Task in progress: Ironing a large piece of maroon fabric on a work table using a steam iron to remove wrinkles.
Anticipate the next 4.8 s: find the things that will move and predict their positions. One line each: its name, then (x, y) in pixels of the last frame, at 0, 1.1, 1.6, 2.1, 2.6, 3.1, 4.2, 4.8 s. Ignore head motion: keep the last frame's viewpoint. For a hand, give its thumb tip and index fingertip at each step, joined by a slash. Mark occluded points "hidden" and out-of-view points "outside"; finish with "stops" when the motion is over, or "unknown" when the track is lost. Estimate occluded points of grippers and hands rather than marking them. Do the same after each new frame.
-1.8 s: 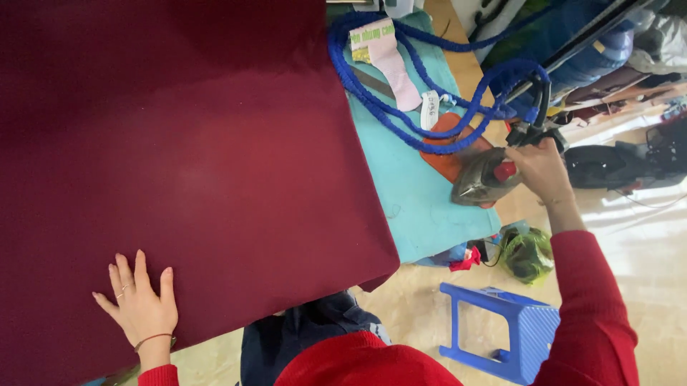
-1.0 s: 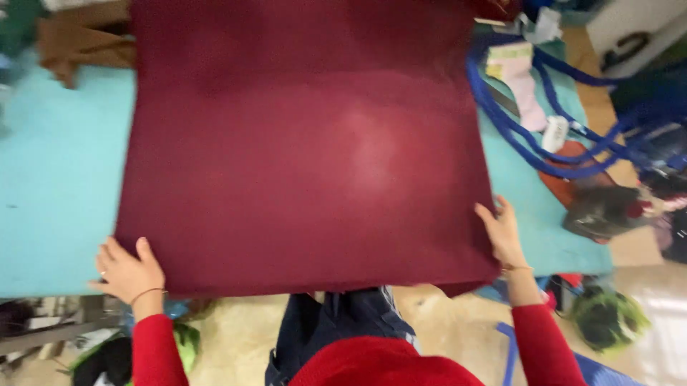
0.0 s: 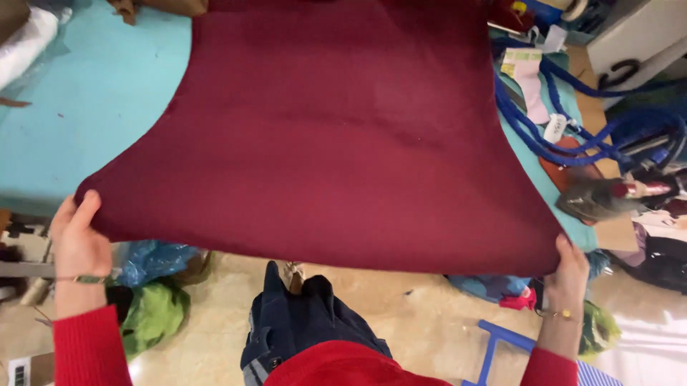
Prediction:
large maroon fabric: (338, 139) (337, 153) (341, 115) (341, 115) (340, 114) (329, 109) stops
steam iron with blue hose: (614, 196) (614, 196) (614, 196) (614, 196) (614, 196) (614, 196) (614, 196) (600, 202)
left hand: (96, 196)/(96, 187) (186, 273)/(177, 273) (288, 181)/(286, 161) (271, 96)/(267, 77) (270, 43)/(263, 24) (274, 139)/(269, 108) (438, 241)/(436, 209) (400, 228)/(391, 202)
right hand: (559, 236)/(558, 230) (477, 279)/(482, 275) (389, 185)/(389, 166) (333, 117)/(332, 99) (332, 50)/(339, 35) (422, 152)/(435, 133) (603, 206)/(644, 181) (610, 192)/(615, 193)

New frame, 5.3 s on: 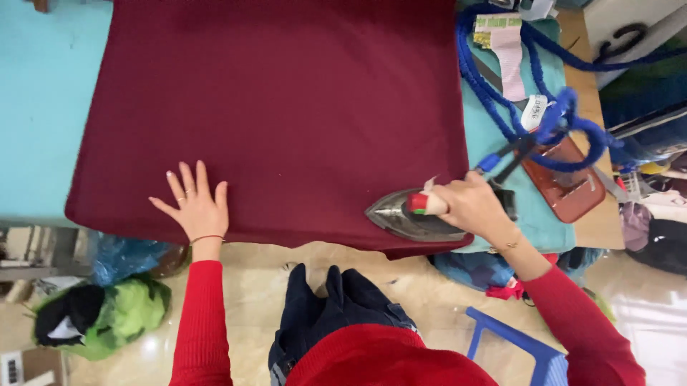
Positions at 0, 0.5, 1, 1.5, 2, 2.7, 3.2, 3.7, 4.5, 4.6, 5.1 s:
steam iron with blue hose: (435, 212) (416, 190) (433, 122) (415, 193) (427, 163) (425, 142) (418, 212) (425, 124) (420, 106) (416, 121) (408, 206)
left hand: (224, 183)/(200, 162) (207, 171)/(183, 149) (209, 171)/(184, 149) (253, 168)/(233, 144) (253, 166)/(232, 145) (253, 168)/(232, 147) (253, 166)/(233, 144) (254, 169)/(233, 147) (252, 169)/(233, 148) (252, 168)/(232, 147) (297, 176)/(279, 148)
right hand: (432, 208)/(437, 197) (392, 185)/(422, 178) (410, 102)/(439, 96) (382, 188)/(416, 180) (400, 155)/(435, 150) (396, 127)/(429, 123) (391, 210)/(423, 205) (397, 99)/(431, 101) (392, 75)/(423, 77) (386, 94)/(418, 95) (378, 202)/(410, 194)

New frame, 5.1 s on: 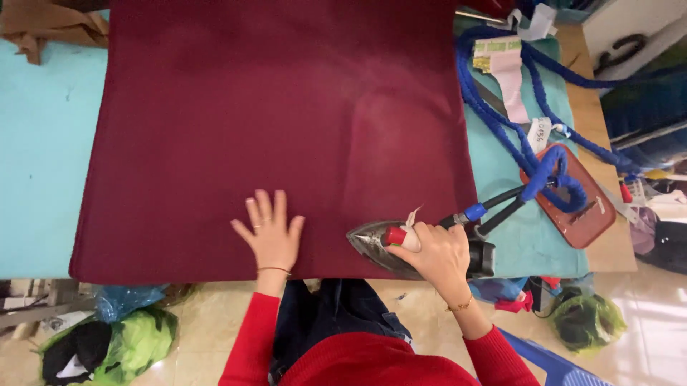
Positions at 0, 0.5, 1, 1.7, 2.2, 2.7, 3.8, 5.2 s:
steam iron with blue hose: (416, 248) (422, 169) (429, 120) (425, 154) (378, 250) (360, 154) (340, 198) (367, 110)
left hand: (301, 219)/(280, 192) (278, 209)/(251, 186) (175, 250)/(134, 250) (146, 231)/(108, 226) (134, 207)/(107, 184) (135, 202)/(108, 180) (195, 188)/(173, 166) (195, 190)/(173, 167)
right hand: (387, 249)/(419, 239) (394, 157)/(429, 151) (404, 87)/(433, 85) (403, 133)/(424, 129) (350, 247)/(383, 244) (330, 121)/(364, 127) (312, 190)/(347, 189) (343, 77)/(374, 82)

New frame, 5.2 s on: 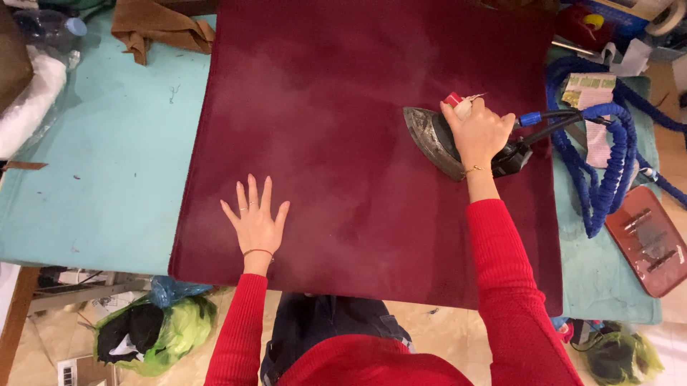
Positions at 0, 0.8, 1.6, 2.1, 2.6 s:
steam iron with blue hose: (462, 139) (463, 142) (435, 277) (461, 166) (463, 148)
left hand: (288, 203)/(269, 179) (287, 203)/(268, 180) (303, 202)/(278, 179) (319, 203)/(295, 176) (316, 202)/(293, 176)
right hand: (441, 105)/(473, 112) (439, 108)/(472, 109) (406, 273)/(441, 274) (436, 137)/(472, 145) (445, 109)/(476, 123)

